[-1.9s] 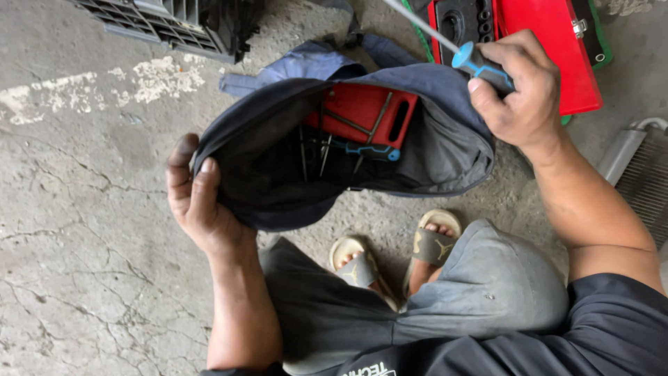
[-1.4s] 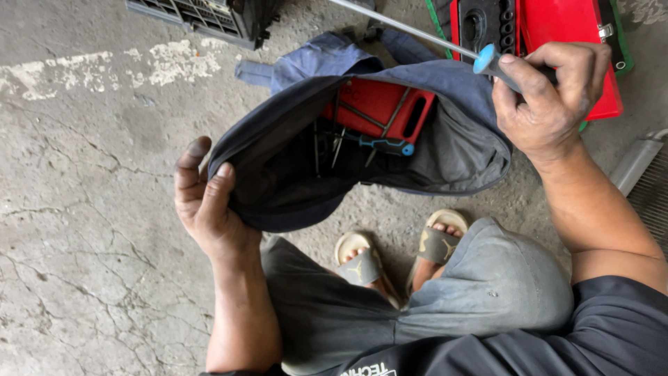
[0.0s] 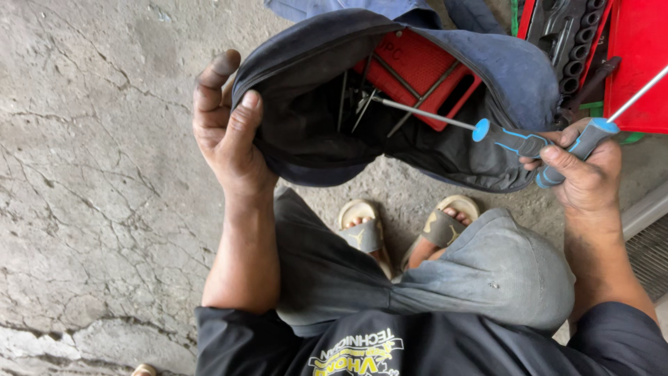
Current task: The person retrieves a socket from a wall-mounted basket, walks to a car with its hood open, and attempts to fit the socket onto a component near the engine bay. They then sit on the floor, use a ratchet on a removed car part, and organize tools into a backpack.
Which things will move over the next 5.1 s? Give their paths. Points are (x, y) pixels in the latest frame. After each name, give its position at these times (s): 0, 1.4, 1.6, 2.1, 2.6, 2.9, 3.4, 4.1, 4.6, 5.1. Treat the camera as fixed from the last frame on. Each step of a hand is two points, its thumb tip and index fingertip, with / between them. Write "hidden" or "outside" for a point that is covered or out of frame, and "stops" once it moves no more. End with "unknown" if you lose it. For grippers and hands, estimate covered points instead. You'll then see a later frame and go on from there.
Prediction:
blue backpack: (391, 89) (385, 94) (405, 97) (420, 89) (425, 101) (427, 102) (443, 108) (444, 95) (454, 88) (458, 95)
long blue and grey screwdriver: (607, 123) (629, 125) (648, 134) (664, 131) (603, 141) (547, 241) hidden hidden hidden hidden
blue and grey screwdriver: (478, 129) (481, 102) (488, 117) (504, 134) (387, 115) stops
left hand: (253, 100)/(232, 66) (247, 112)/(229, 81) (285, 110)/(279, 97) (382, 147)/(372, 123) (306, 144)/(302, 124) (319, 181)/(313, 160) (351, 204)/(359, 173) (366, 185)/(375, 159) (360, 168)/(363, 145) (362, 177)/(364, 158)
right hand: (547, 150)/(564, 151) (530, 136)/(575, 127) (545, 142)/(594, 129) (621, 140)/outside (533, 157)/(550, 146) (528, 229)/(531, 232) (423, 131)/(417, 117) (380, 127)/(379, 113) (386, 128)/(380, 111) (381, 116)/(372, 99)

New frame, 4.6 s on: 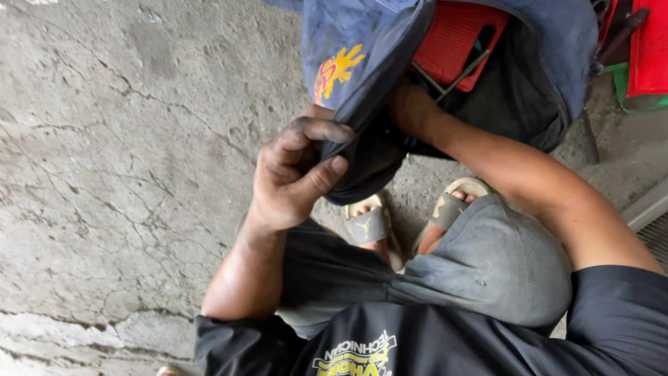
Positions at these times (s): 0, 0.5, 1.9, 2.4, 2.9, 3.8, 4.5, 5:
blue backpack: (438, 73) (440, 76) (436, 74) (432, 81) (430, 88) (382, 84) (381, 75) (371, 86)
red plastic case with handle: (459, 44) (459, 44) (459, 44) (459, 60) (451, 68) (364, 73) (361, 81) (433, 98)
metal T-handle wrench: (444, 92) (444, 92) (444, 92) (444, 92) (473, 76) hidden (373, 89) (393, 87)
left hand: (346, 165)/(344, 143) (347, 176)/(346, 157) (330, 186)/(328, 166) (318, 189)/(315, 166) (318, 167)/(308, 140) (256, 125)/(236, 101) (275, 105)/(261, 82) (257, 122)/(245, 99)
right hand: (389, 113)/(382, 95) (383, 101)/(373, 84) (407, 137)/(408, 118) (420, 93)/(426, 66) (463, 63)/(471, 54) (352, 131)/(362, 96) (375, 110)/(376, 88) (533, 48)/(524, 41)

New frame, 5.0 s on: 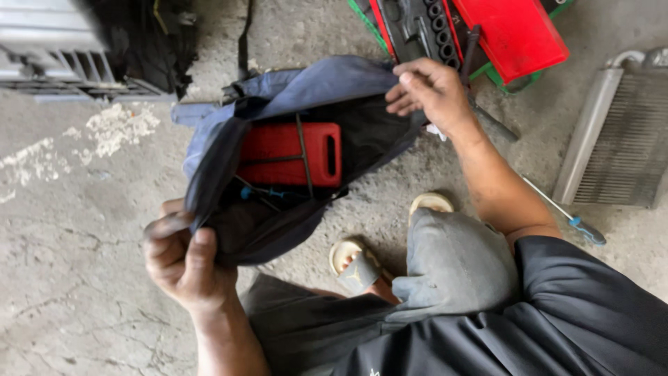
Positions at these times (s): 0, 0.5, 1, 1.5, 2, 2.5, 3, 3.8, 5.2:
blue backpack: (297, 157) (300, 149) stops
black ratchet wrench: (491, 118) (478, 109) (430, 133) (416, 138) (421, 56) (413, 57) (405, 48) stops
black socket extension bar: (470, 54) (477, 63) (319, 164) (314, 161) (278, 161) (289, 162) (328, 179) (318, 149) (418, 42)
small metal socket: (475, 32) (482, 39) (282, 119) (277, 118) (237, 118) (258, 118) (322, 147) hidden hidden
left hand: (200, 234)/(182, 221) (221, 206)/(224, 207) (286, 127)/(320, 144) (273, 131)/(301, 143) (248, 134)/(271, 143) (276, 134)/(291, 144) (334, 147)/(328, 162) (320, 170)/(320, 193) (283, 179)/(278, 168)
right hand: (411, 78)/(403, 75) (457, 110)/(471, 97) (362, 208)/(366, 186) (357, 210)/(368, 187) (400, 8)/outside (377, 28)/(389, 22) (314, 117)/(311, 128) outside (413, 55)/(426, 44)

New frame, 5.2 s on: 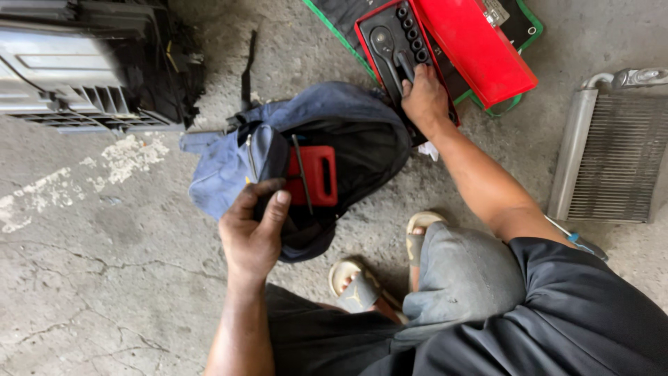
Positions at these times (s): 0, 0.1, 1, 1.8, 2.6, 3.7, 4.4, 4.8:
blue backpack: (301, 165) (300, 165) (299, 168) (296, 168) (294, 165) (275, 167) (278, 163) (288, 168)
red metal socket set box: (440, 57) (440, 57) (440, 62) (411, 70) (404, 72) (356, 176) (274, 190) (303, 180)
left hand: (284, 194)/(279, 184) (281, 195)/(277, 187) (227, 214)/(223, 206) (218, 212)/(213, 203) (215, 207)/(211, 199) (245, 192)/(240, 181) (176, 205)/(162, 199) (254, 220)/(243, 214)
right hand: (405, 83)/(417, 73) (403, 85)/(417, 73) (486, 57)/(498, 42) (435, 118)/(447, 91) (414, 112)/(440, 89) (403, 154)/(382, 121) (282, 172)/(282, 167) (303, 167)/(290, 151)

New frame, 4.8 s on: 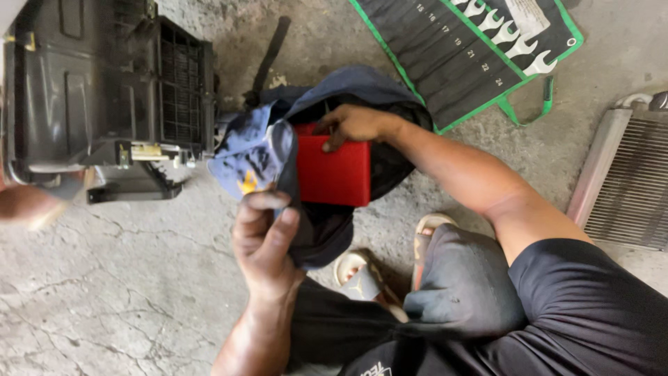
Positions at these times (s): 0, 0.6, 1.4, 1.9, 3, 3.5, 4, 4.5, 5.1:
black and green wrench set roll: (464, 42) (464, 42) (464, 42) (464, 42) (522, 47) (541, 49) (581, 36) (571, 45) (570, 70)
left hand: (286, 207)/(276, 200) (311, 179)/(304, 163) (299, 179)/(295, 166) (295, 193)/(289, 181) (357, 72)/(347, 37) (384, 65)/(374, 43) (390, 68)/(382, 47) (420, 98)/(412, 71) (460, 133)/(451, 108)
right hand: (328, 160)/(316, 142) (440, 32)/(451, 31) (552, 101)/(577, 81) (426, 24)/(416, 7) unknown

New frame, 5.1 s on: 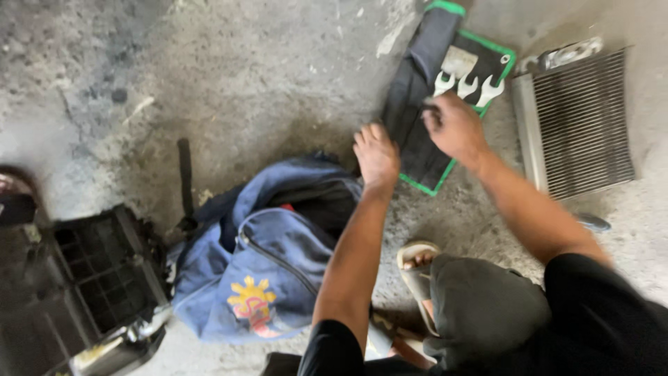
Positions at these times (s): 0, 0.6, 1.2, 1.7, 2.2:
black and green wrench set roll: (438, 94) (436, 101) (415, 97) (414, 130) (438, 119)
left hand: (400, 144)/(379, 127) (423, 146)/(403, 139) (408, 148)/(393, 143) (407, 176)/(394, 166) (404, 214)/(401, 192)
right hand: (435, 115)/(441, 107) (429, 126)/(433, 120) (426, 139)/(435, 120) unknown

